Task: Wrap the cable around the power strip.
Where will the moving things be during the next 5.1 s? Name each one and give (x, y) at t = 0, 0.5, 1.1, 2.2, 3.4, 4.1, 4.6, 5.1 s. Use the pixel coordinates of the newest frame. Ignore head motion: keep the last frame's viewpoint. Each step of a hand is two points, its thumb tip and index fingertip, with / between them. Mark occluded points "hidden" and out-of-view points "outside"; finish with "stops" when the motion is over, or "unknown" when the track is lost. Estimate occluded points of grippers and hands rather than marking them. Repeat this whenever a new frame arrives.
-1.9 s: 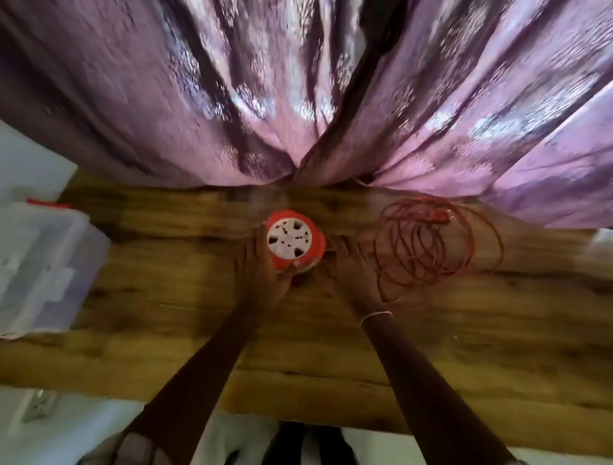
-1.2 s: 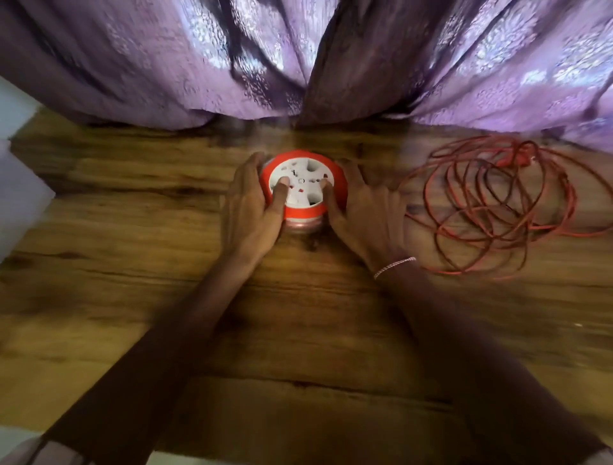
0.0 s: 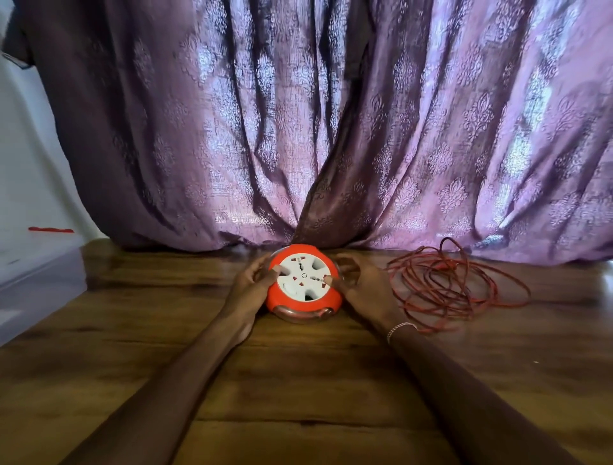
round orange and white power strip reel with red cable: (304, 281) (306, 270) (275, 257) (290, 270) (313, 263) (305, 262) (311, 262) (305, 260)
left hand: (282, 267)/(282, 255) (287, 254)/(286, 245) (250, 235)/(264, 242) (266, 229)/(273, 252) (285, 242)/(286, 243) (271, 240)/(274, 249) (281, 243)/(283, 245) (272, 240)/(275, 246)
right hand: (323, 280)/(334, 259) (332, 266)/(342, 249) (370, 279)/(366, 268) (297, 288)/(296, 252) (298, 257)/(326, 243) (312, 280)/(293, 257) (294, 262)/(324, 242) (320, 278)/(303, 248)

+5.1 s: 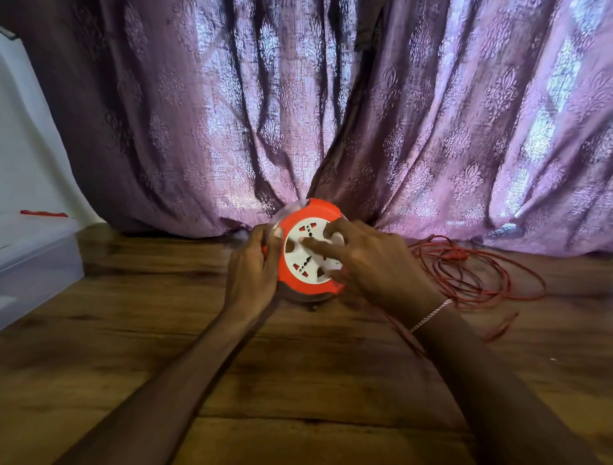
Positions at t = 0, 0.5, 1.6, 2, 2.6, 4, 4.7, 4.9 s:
left hand: (274, 228)/(278, 234) (274, 224)/(277, 229) (270, 222)/(272, 229) (287, 230)/(285, 226) (271, 224)/(273, 228) (270, 224)/(273, 230) (283, 229)/(283, 224) (284, 231)/(283, 226)
right hand: (326, 269)/(307, 236) (314, 267)/(295, 243) (308, 274)/(296, 231) (294, 265)/(316, 229) (331, 228)/(346, 238) (320, 247)/(324, 224) (300, 255)/(326, 227) (303, 240)/(329, 238)

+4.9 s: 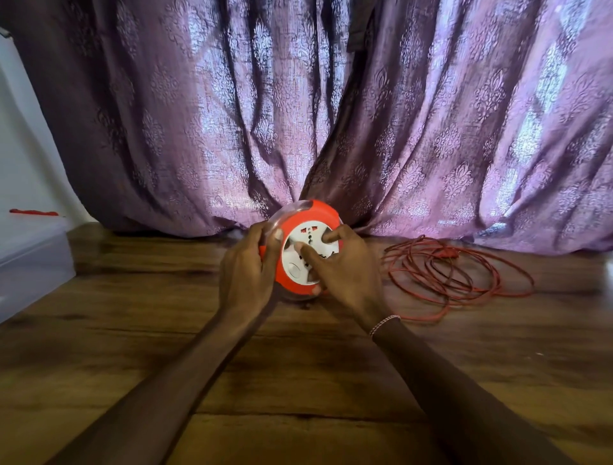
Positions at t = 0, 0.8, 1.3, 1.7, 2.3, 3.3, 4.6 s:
round orange and white power strip reel with red cable: (306, 248) (307, 247) (295, 240) (299, 242) (304, 252) (301, 250) (297, 250)
left hand: (277, 229)/(276, 224) (275, 227)/(275, 222) (256, 218)/(261, 230) (265, 219)/(266, 223) (275, 228)/(275, 230) (276, 226)/(273, 229) (270, 224)/(269, 223)
right hand: (295, 238)/(322, 237) (290, 254)/(317, 226) (315, 253)/(312, 225) (300, 268)/(289, 225) (299, 248)/(327, 239) (289, 246)/(317, 231) (289, 269)/(293, 227)

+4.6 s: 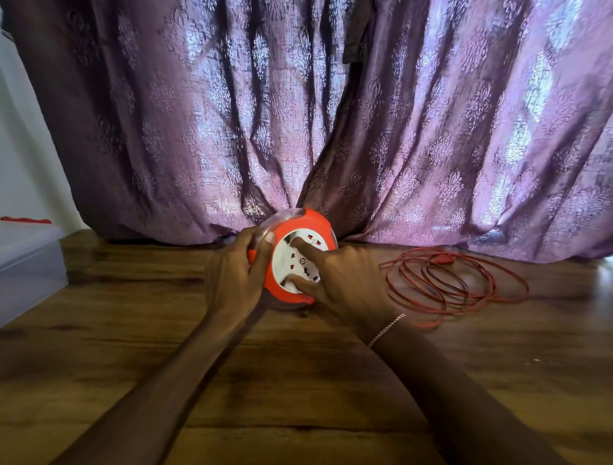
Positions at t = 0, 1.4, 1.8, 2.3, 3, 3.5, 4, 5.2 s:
left hand: (269, 231)/(267, 231) (272, 233)/(269, 232) (257, 227)/(259, 232) (282, 236)/(276, 231) (265, 229)/(264, 230) (275, 232)/(273, 226) (262, 227)/(263, 237) (257, 227)/(261, 235)
right hand: (288, 277)/(292, 234) (303, 240)/(312, 255) (293, 273)/(297, 231) (295, 243)/(317, 252) (294, 276)/(285, 233) (299, 238)/(317, 252) (293, 278)/(294, 232) (292, 277)/(278, 234)

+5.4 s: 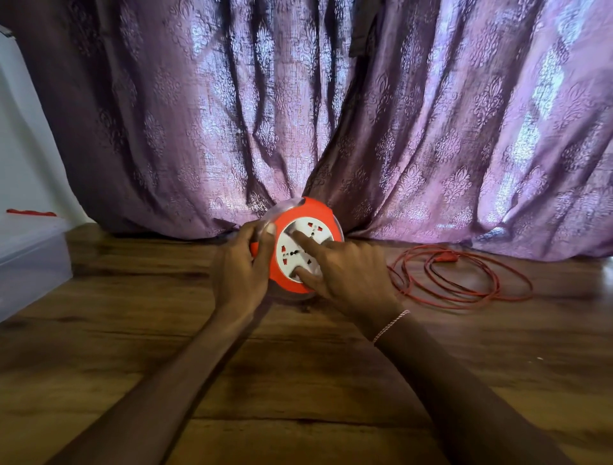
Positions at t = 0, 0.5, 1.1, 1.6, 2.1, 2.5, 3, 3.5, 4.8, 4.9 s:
left hand: (267, 221)/(267, 224) (269, 228)/(271, 230) (272, 225)/(271, 230) (268, 227)/(268, 230) (271, 227)/(270, 233) (278, 231)/(276, 229) (262, 223)/(264, 227) (278, 228)/(276, 227) (273, 221)/(271, 219) (273, 221)/(272, 218)
right hand: (293, 268)/(292, 226) (305, 249)/(325, 229) (305, 276)/(292, 243) (305, 247)/(327, 231) (306, 273)/(287, 242) (295, 239)/(322, 242) (299, 273)/(289, 230) (287, 260)/(314, 231) (303, 275)/(292, 235) (302, 280)/(296, 236)

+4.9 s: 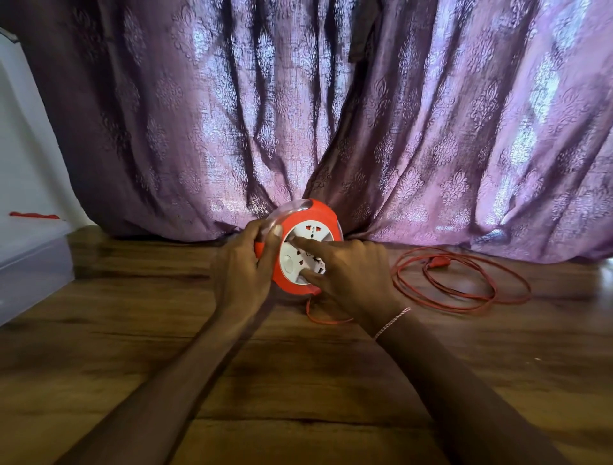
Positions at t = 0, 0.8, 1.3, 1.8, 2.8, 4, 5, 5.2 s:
left hand: (275, 223)/(273, 220) (270, 222)/(270, 221) (254, 217)/(262, 235) (269, 222)/(271, 226) (268, 224)/(266, 230) (265, 224)/(265, 228) (276, 228)/(273, 228) (281, 226)/(278, 222)
right hand: (302, 282)/(297, 238) (288, 241)/(314, 230) (345, 227)/(348, 219) (302, 279)/(288, 243) (301, 273)/(291, 237) (310, 270)/(295, 237) (303, 277)/(292, 241) (294, 249)/(325, 237)

